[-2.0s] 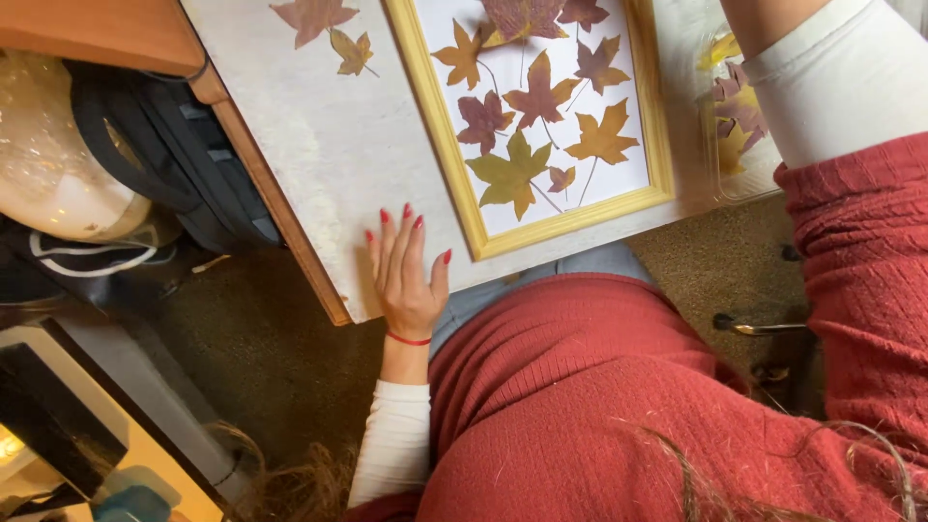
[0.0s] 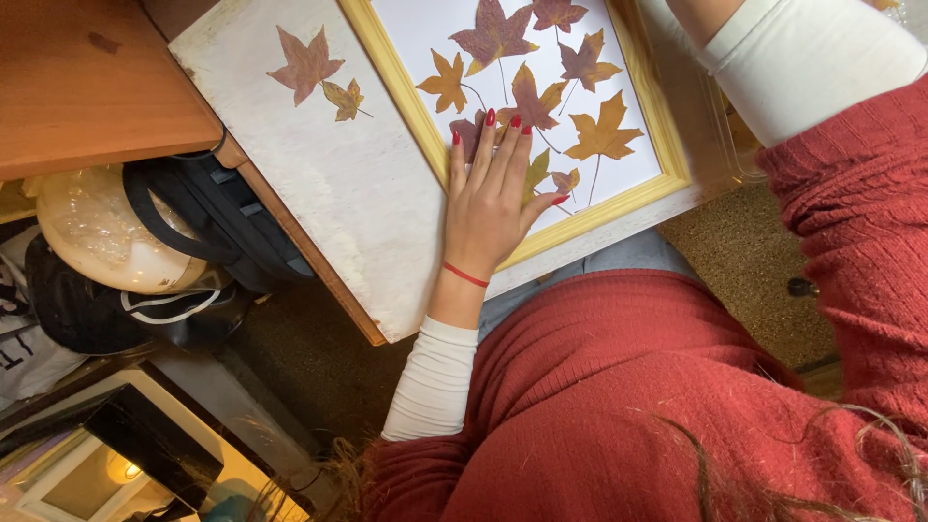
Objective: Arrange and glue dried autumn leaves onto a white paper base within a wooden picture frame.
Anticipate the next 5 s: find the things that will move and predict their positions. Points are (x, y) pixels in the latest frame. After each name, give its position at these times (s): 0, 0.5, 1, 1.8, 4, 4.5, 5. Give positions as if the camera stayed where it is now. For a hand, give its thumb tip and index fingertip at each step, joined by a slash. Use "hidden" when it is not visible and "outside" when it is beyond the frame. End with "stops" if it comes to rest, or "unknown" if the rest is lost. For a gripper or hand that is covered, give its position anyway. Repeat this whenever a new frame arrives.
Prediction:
metal tweezers: hidden hidden outside outside hidden (563, 68) (644, 147)
small olive-brown leaf: (345, 100) (345, 100) (345, 100) (345, 100) (345, 100) (531, 95) (583, 150)
left hand: (561, 197)/(523, 134) (552, 196)/(515, 136) (500, 219)/(461, 168) (455, 203)/(423, 165) (345, 184)/(280, 142) (345, 175)/(271, 134) (341, 168)/(282, 128)

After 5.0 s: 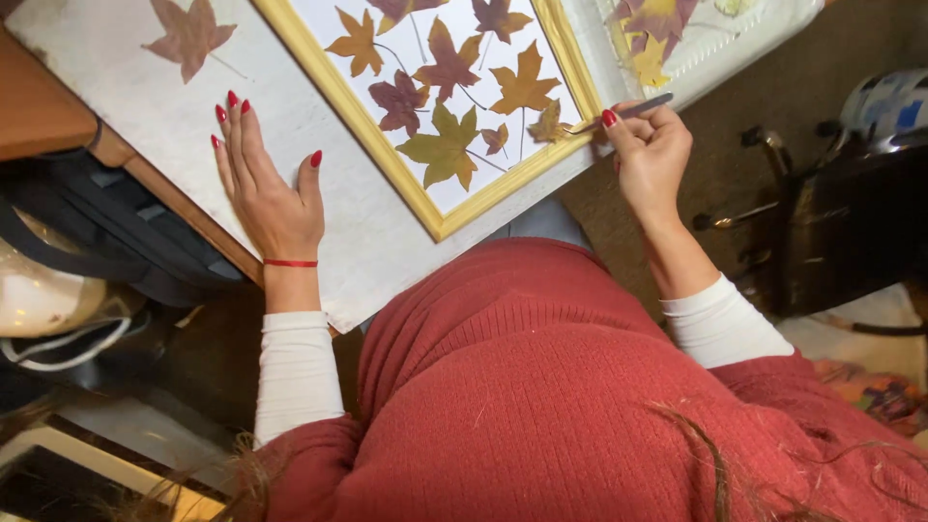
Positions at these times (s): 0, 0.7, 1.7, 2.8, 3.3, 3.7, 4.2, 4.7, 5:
metal tweezers: (624, 113) (576, 22) outside outside outside outside (748, 36) (846, 46) (752, 38)
small olive-brown leaf: (548, 125) (502, 34) outside outside outside outside outside outside hidden
left hand: (319, 150)/(244, 107) (320, 154)/(247, 111) (318, 150)/(248, 107) (321, 154)/(257, 111) (322, 155)/(258, 110) (323, 154)/(258, 111) (317, 158)/(250, 114) (513, 164)/(478, 127) (641, 192)/(627, 157)
right hand: (612, 119)/(617, 112) (563, 31)/(570, 22) outside outside outside unknown

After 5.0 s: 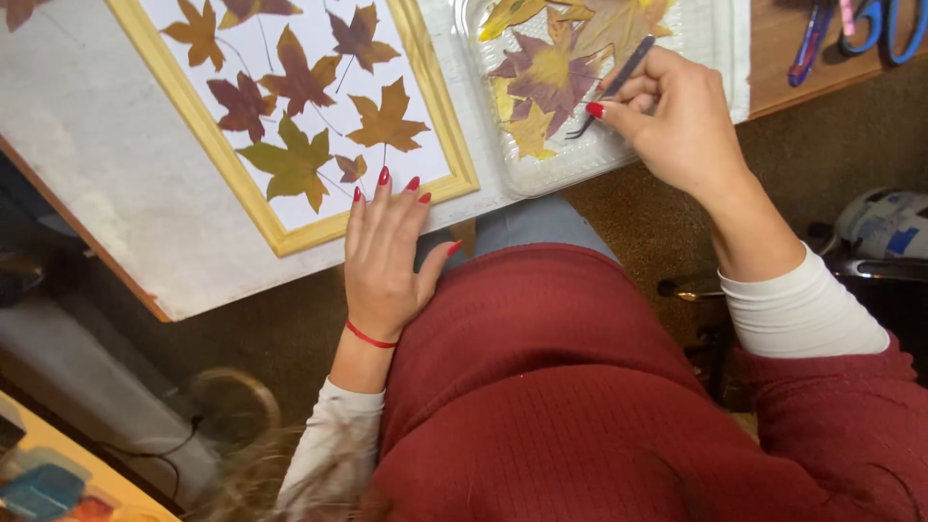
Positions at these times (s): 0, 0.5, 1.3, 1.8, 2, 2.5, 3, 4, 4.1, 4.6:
metal tweezers: (615, 84) (608, 64) outside outside outside outside outside outside outside outside
yellow star-shaped leaf: (529, 132) (529, 132) outside outside outside outside outside outside outside outside
left hand: (449, 239)/(418, 198) (432, 241)/(393, 208) (172, 173)/(118, 143) (141, 109)/(78, 72) (142, 109)/(78, 72) (147, 88)/(84, 33) (164, 34)/outside (174, 40)/outside (171, 43)/outside (267, 189)/(222, 145)
right hand: (607, 111)/(611, 92) (596, 93)/(600, 75) outside outside outside outside outside outside outside outside

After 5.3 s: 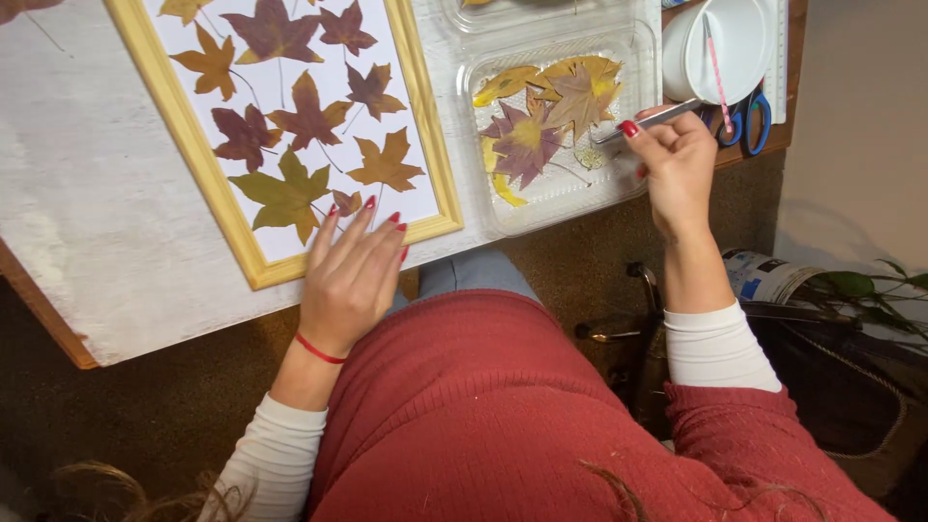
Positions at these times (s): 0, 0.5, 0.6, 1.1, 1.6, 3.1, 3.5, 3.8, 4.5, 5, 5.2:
metal tweezers: (650, 120) (611, 118) (604, 117) (644, 104) (697, 83) (606, 136) (669, 116) (704, 99) (652, 106) (616, 126) (611, 129)
purple leaf with yellow center: (525, 138) (525, 138) (521, 134) (556, 113) (611, 67) (604, 87) (604, 87) (604, 87) hidden hidden hidden
large plain purple leaf: hidden hidden hidden (542, 135) (542, 135) (534, 141) (589, 90) (675, 95) (591, 86) stops
left hand: (399, 250)/(398, 228) (492, 243)/(501, 225) (494, 241)/(501, 222) (491, 245)/(499, 226) (492, 244)/(501, 226) (481, 245)/(487, 221) (480, 245)/(486, 225) (479, 248)/(486, 228) (485, 245)/(493, 226) stops
right hand: (634, 127)/(644, 116) (598, 123)/(608, 115) (593, 124)/(603, 119) (621, 113)/(631, 108) (670, 88)/(691, 78) (595, 148)/(618, 152) (648, 133)/(660, 127) (680, 119)/(686, 95) (638, 109)/(650, 101) (604, 134)/(615, 125) (600, 133)/(609, 128)

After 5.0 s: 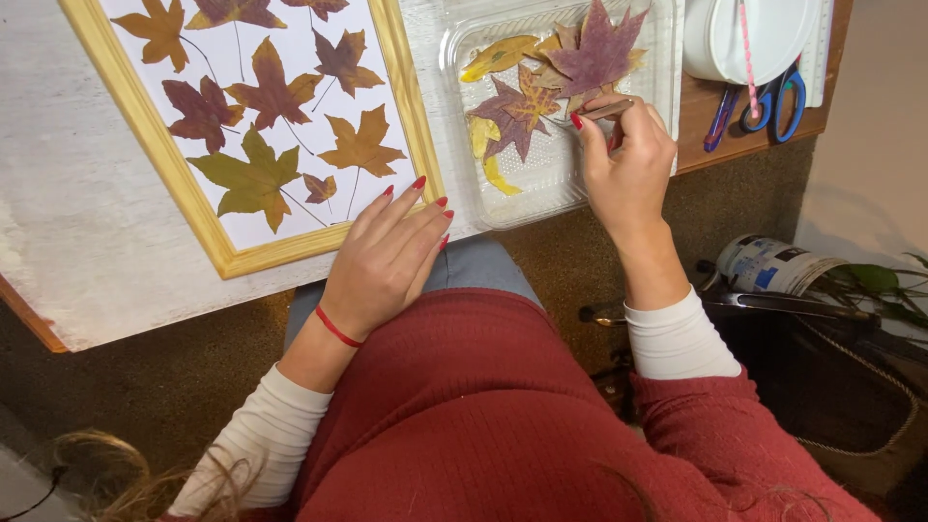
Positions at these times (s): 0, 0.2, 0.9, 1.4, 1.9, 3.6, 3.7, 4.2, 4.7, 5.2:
metal tweezers: (597, 112) (592, 114) (566, 167) (416, 181) (245, 217) hidden outside outside outside (251, 12)
orange speckled leaf: (534, 100) (534, 100) (515, 121) (363, 121) (249, 119) (91, 208) (88, 210) (83, 215) (166, 119) (209, 94)
left hand: (438, 239)/(445, 219) (438, 239)/(446, 218) (432, 241)/(439, 220) (338, 196)/(338, 167) (201, 158)/(229, 147) (38, 232)/(62, 215) (37, 236)/(59, 218) (38, 240)/(62, 225) (123, 150)/(145, 144) (183, 121)/(204, 123)
right hand: (584, 120)/(595, 110) (579, 118)/(589, 113) (565, 152)/(564, 153) (405, 172)/(408, 178) (238, 202)/(217, 205) unknown

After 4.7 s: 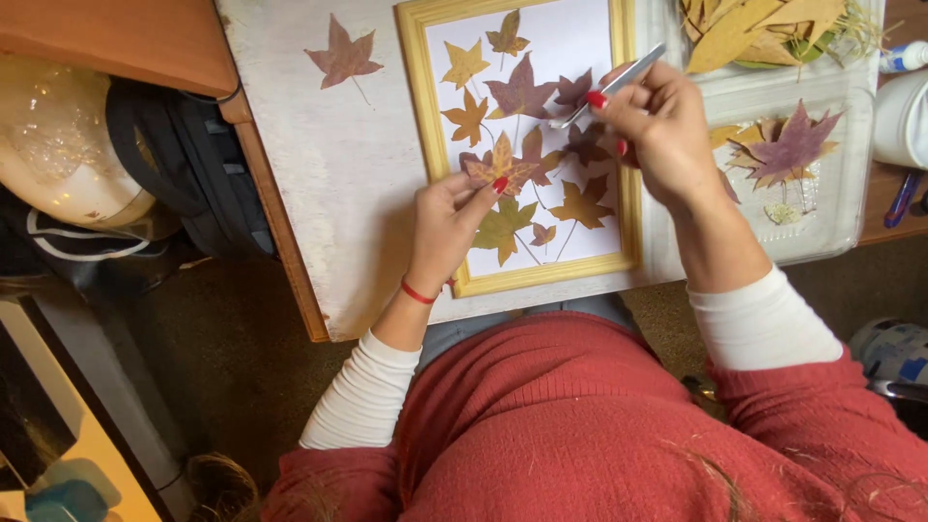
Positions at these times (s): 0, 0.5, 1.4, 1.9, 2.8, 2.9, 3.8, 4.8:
metal tweezers: (612, 86) (624, 102) (681, 20) (687, 23) (681, 28) (684, 27) (720, 208) (831, 259)
orange speckled leaf: (499, 168) (573, 140) (622, 0) outside outside outside (718, 12) (718, 12)
left hand: (493, 189)/(499, 185) (539, 171)/(542, 173) (532, 145)/(539, 136) (551, 118)/(557, 95) (590, 97)/(606, 34) (590, 98)/(604, 35) (589, 100)/(605, 46) (495, 122)/(513, 79)
right hand: (600, 98)/(610, 91) (609, 116)/(616, 104) (656, 25)/(673, 18) (662, 26)/(677, 22) (659, 27)/(670, 38) (660, 27)/(671, 37) (691, 206)/(713, 198) (790, 295)/(755, 295)

